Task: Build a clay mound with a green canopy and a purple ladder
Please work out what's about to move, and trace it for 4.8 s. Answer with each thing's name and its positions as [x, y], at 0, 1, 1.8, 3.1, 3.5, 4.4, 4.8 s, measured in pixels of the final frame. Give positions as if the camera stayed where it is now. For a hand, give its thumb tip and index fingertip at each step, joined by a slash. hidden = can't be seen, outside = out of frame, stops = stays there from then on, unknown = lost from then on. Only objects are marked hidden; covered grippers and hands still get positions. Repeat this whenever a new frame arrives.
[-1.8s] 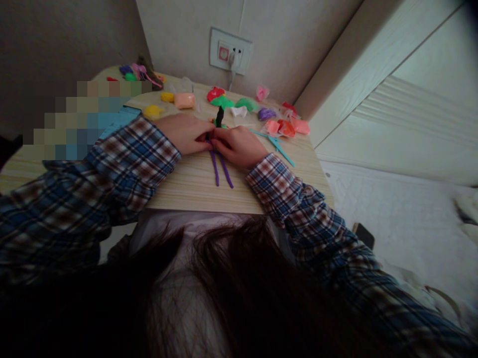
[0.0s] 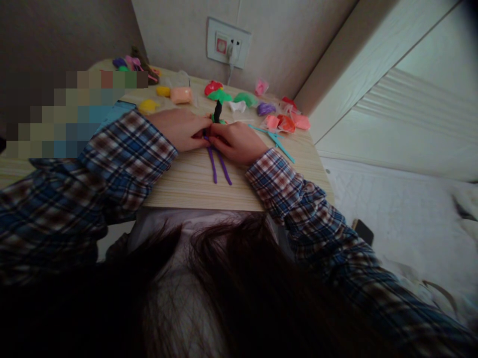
small purple clay strip: [206, 133] hidden [209, 130] [207, 134] [206, 136] [211, 120] [211, 121]
left hand: [209, 141]/[205, 138] [211, 139]/[204, 138] [213, 135]/[202, 135] [209, 141]/[201, 138] [209, 141]/[199, 139] [213, 124]/[204, 126] [214, 124]/[209, 124]
right hand: [210, 138]/[209, 139] [211, 136]/[210, 137] [213, 131]/[212, 134] [210, 139]/[208, 141] [211, 141]/[209, 141] [214, 121]/[215, 126] [215, 120]/[217, 127]

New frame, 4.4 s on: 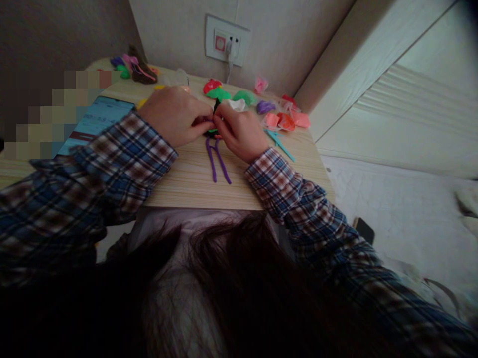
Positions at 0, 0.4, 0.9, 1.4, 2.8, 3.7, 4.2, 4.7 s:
small purple clay strip: [210, 118] [210, 119] [209, 122] [207, 132] [209, 122] [207, 135] stops
left hand: [212, 122]/[203, 125] [213, 122]/[208, 123] [215, 126]/[204, 126] [208, 140]/[197, 135] [212, 124]/[202, 124] [208, 138]/[197, 137] [206, 141]/[195, 135] [208, 137]/[199, 133]
right hand: [213, 120]/[214, 124] [214, 119]/[216, 125] [214, 122]/[214, 128] [210, 138]/[208, 139] [215, 122]/[213, 125] [212, 138]/[207, 136] [211, 140]/[207, 141] [212, 132]/[210, 132]

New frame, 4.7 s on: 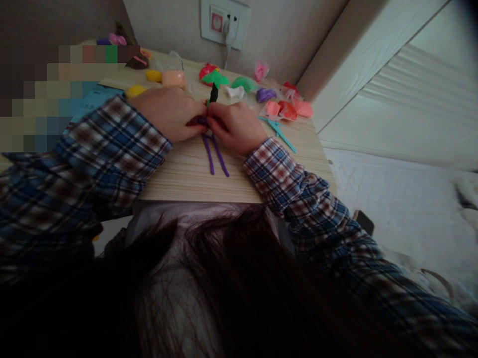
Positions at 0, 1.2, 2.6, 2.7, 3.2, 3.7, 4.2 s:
small purple clay strip: [203, 121] [203, 119] [201, 124] [202, 125] [203, 126] [207, 117] [208, 108]
left hand: [204, 127]/[195, 122] [207, 123]/[195, 118] [204, 127]/[193, 125] [203, 128]/[193, 126] [202, 130]/[192, 125] [210, 122]/[197, 120] [212, 113]/[202, 112]
right hand: [208, 120]/[207, 121] [208, 117]/[208, 122] [207, 126]/[203, 127] [206, 126]/[203, 129] [208, 129]/[203, 130] [208, 119]/[206, 119] [208, 107]/[210, 112]

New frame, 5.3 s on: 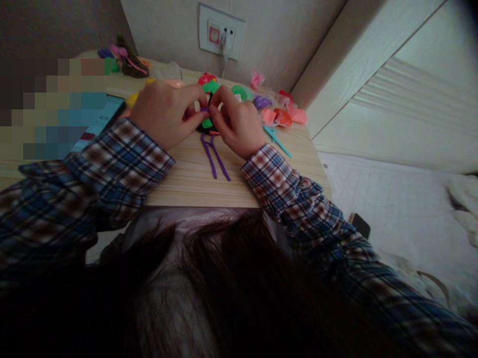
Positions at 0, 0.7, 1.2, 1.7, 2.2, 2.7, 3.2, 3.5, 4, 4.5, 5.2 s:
left hand: [211, 115]/[205, 109] [211, 116]/[207, 111] [210, 117]/[206, 110] [212, 112]/[212, 105] [224, 103]/[207, 116] [220, 96]/[207, 114] [209, 97]/[208, 110] [210, 99]/[204, 112] [218, 101]/[203, 118] [222, 100]/[203, 119] [208, 110]/[203, 121]
right hand: [208, 108]/[210, 112] [207, 106]/[209, 115] [204, 105]/[208, 116] [207, 101]/[209, 113] [211, 100]/[210, 110] [211, 98]/[210, 108] [208, 99]/[211, 109] [209, 103]/[211, 116] [204, 110]/[207, 122] [203, 111]/[207, 124] [202, 116]/[208, 128]

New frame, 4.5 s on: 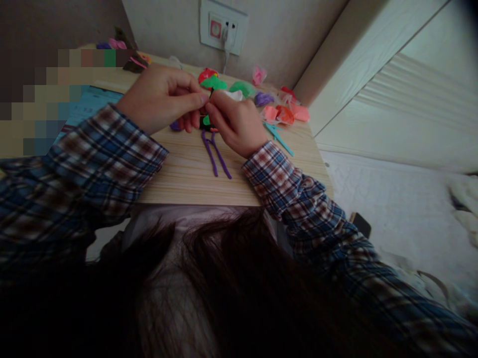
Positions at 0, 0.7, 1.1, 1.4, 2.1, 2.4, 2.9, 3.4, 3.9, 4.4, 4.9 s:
left hand: [223, 95]/[204, 116] [208, 106]/[203, 117] [219, 105]/[203, 118] [214, 106]/[203, 118] [203, 111]/[203, 125] [204, 111]/[203, 124] [207, 104]/[205, 121] [208, 100]/[207, 115] [208, 97]/[204, 114] [211, 100]/[206, 113] [219, 95]/[205, 111]
right hand: [204, 107]/[208, 120] [203, 112]/[209, 125] [203, 112]/[207, 125] [202, 112]/[208, 124] [201, 116]/[208, 128] [202, 116]/[209, 128] [202, 115]/[209, 121] [207, 104]/[211, 111] [207, 103]/[211, 110] [205, 107]/[209, 116] [208, 104]/[208, 110]

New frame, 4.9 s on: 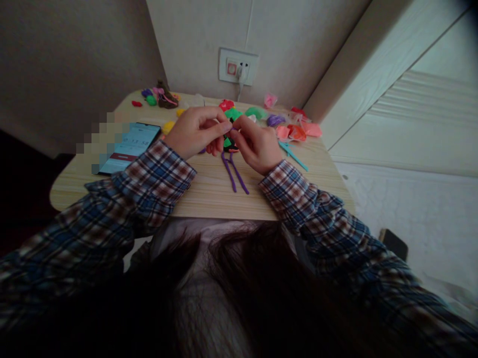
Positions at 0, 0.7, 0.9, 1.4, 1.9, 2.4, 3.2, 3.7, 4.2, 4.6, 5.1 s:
left hand: [240, 124]/[228, 137] [228, 125]/[222, 140] [229, 127]/[223, 139] [227, 128]/[224, 138] [193, 126]/[172, 98] [221, 143]/[223, 137] [221, 131]/[222, 129] [223, 132]/[224, 130] [222, 132]/[221, 136] [221, 133]/[220, 137] [222, 137]/[224, 131]

